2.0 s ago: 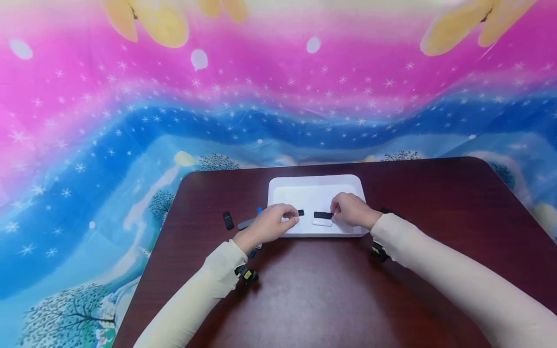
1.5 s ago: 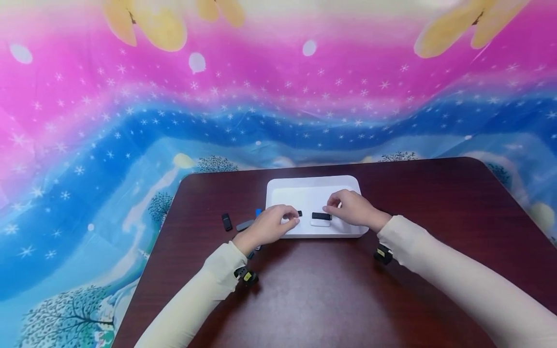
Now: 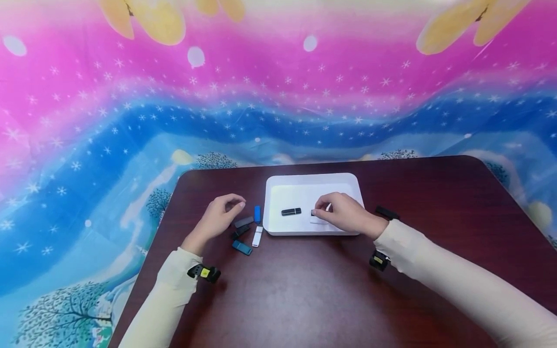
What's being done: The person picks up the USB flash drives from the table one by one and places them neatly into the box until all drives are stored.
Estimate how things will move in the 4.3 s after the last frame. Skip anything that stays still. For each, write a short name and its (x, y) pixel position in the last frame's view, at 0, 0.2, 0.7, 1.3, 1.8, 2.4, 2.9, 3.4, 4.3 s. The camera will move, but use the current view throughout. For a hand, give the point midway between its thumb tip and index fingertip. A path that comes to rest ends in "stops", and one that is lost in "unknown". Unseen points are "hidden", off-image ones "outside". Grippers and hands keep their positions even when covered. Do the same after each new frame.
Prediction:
short black USB flash drive: (225, 218) (225, 218) (225, 218) (225, 219) (227, 219) (226, 220) (222, 216) (230, 211) (256, 198)
left hand: (247, 203) (238, 206) (221, 210) (226, 215) (225, 221) (222, 221) (220, 218) (227, 214) (252, 199)
right hand: (316, 214) (315, 214) (315, 215) (311, 216) (302, 222) (292, 226) (295, 226) (299, 223) (316, 214)

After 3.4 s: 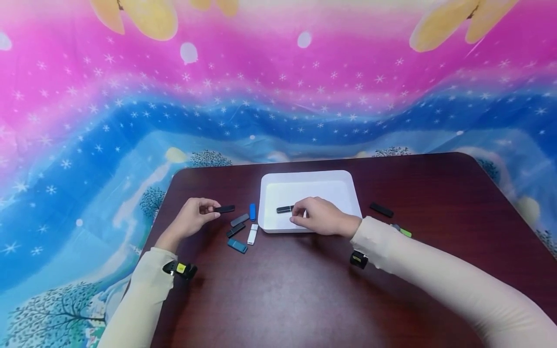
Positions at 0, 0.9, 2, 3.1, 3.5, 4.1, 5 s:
short black USB flash drive: (225, 209) (251, 195) (285, 188) (291, 200) stops
left hand: (222, 212) (248, 197) (283, 187) (288, 201) (289, 196) (292, 196) (309, 203)
right hand: (294, 221) (311, 212) (324, 204) (323, 207) (323, 207) (322, 206) (348, 209)

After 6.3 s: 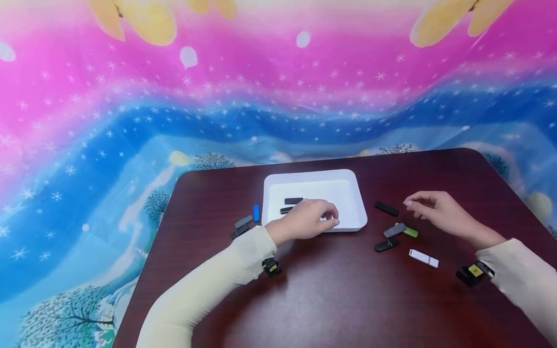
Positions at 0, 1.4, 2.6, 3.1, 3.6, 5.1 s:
long black USB flash drive: (386, 208) (387, 208) (388, 209) (394, 206) (398, 201) (380, 193)
left hand: (340, 222) (367, 237) (363, 241) (371, 238) (370, 238) (339, 214)
right hand: (410, 205) (399, 214) (402, 214) (408, 210) (413, 206) (396, 197)

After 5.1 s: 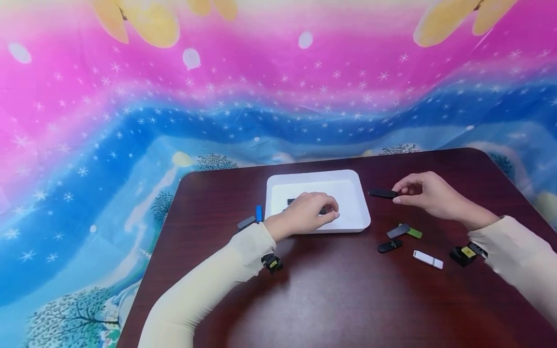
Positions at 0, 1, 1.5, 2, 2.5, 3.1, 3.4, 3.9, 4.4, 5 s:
long black USB flash drive: (383, 193) (353, 195) (339, 192) (328, 191) (322, 199) (322, 204) stops
left hand: (342, 215) (320, 212) (311, 210) (307, 209) (306, 210) (307, 212) (307, 213) (307, 212) (297, 211) (282, 209)
right hand: (399, 198) (367, 198) (353, 196) (341, 195) (333, 201) (334, 204) (332, 199) (329, 197) (321, 200) (312, 207)

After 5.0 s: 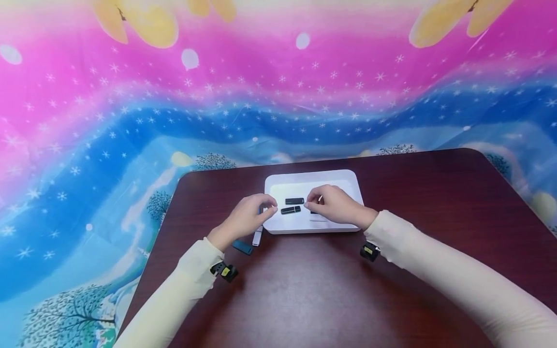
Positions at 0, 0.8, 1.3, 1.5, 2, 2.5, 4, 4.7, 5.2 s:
gray USB flash drive: hidden (245, 220) (245, 220) (244, 221) (244, 221) (245, 221) (240, 217) (240, 206) (248, 198)
left hand: (280, 208) (250, 213) (237, 221) (237, 222) (241, 223) (241, 224) (237, 221) (237, 210) (245, 202)
right hand: (309, 206) (296, 216) (286, 221) (282, 223) (276, 228) (273, 229) (270, 231) (275, 226) (285, 218)

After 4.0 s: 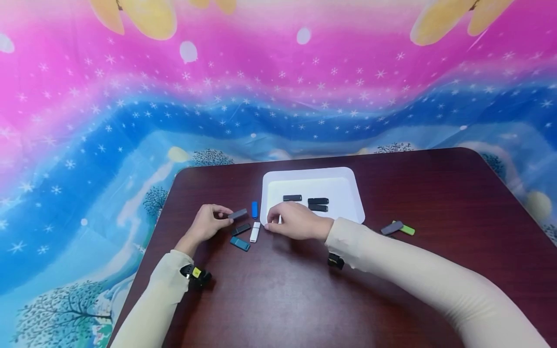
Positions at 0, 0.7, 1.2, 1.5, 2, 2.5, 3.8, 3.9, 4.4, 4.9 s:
gray USB flash drive: (238, 214) (238, 202) (247, 195) (254, 192) (270, 193) (281, 199) (297, 217) stops
left hand: (234, 218) (235, 207) (243, 199) (250, 196) (266, 196) (279, 201) (291, 217) (291, 217) (293, 210) (288, 201)
right hand: (269, 228) (274, 223) (284, 215) (293, 211) (304, 204) (313, 200) stops

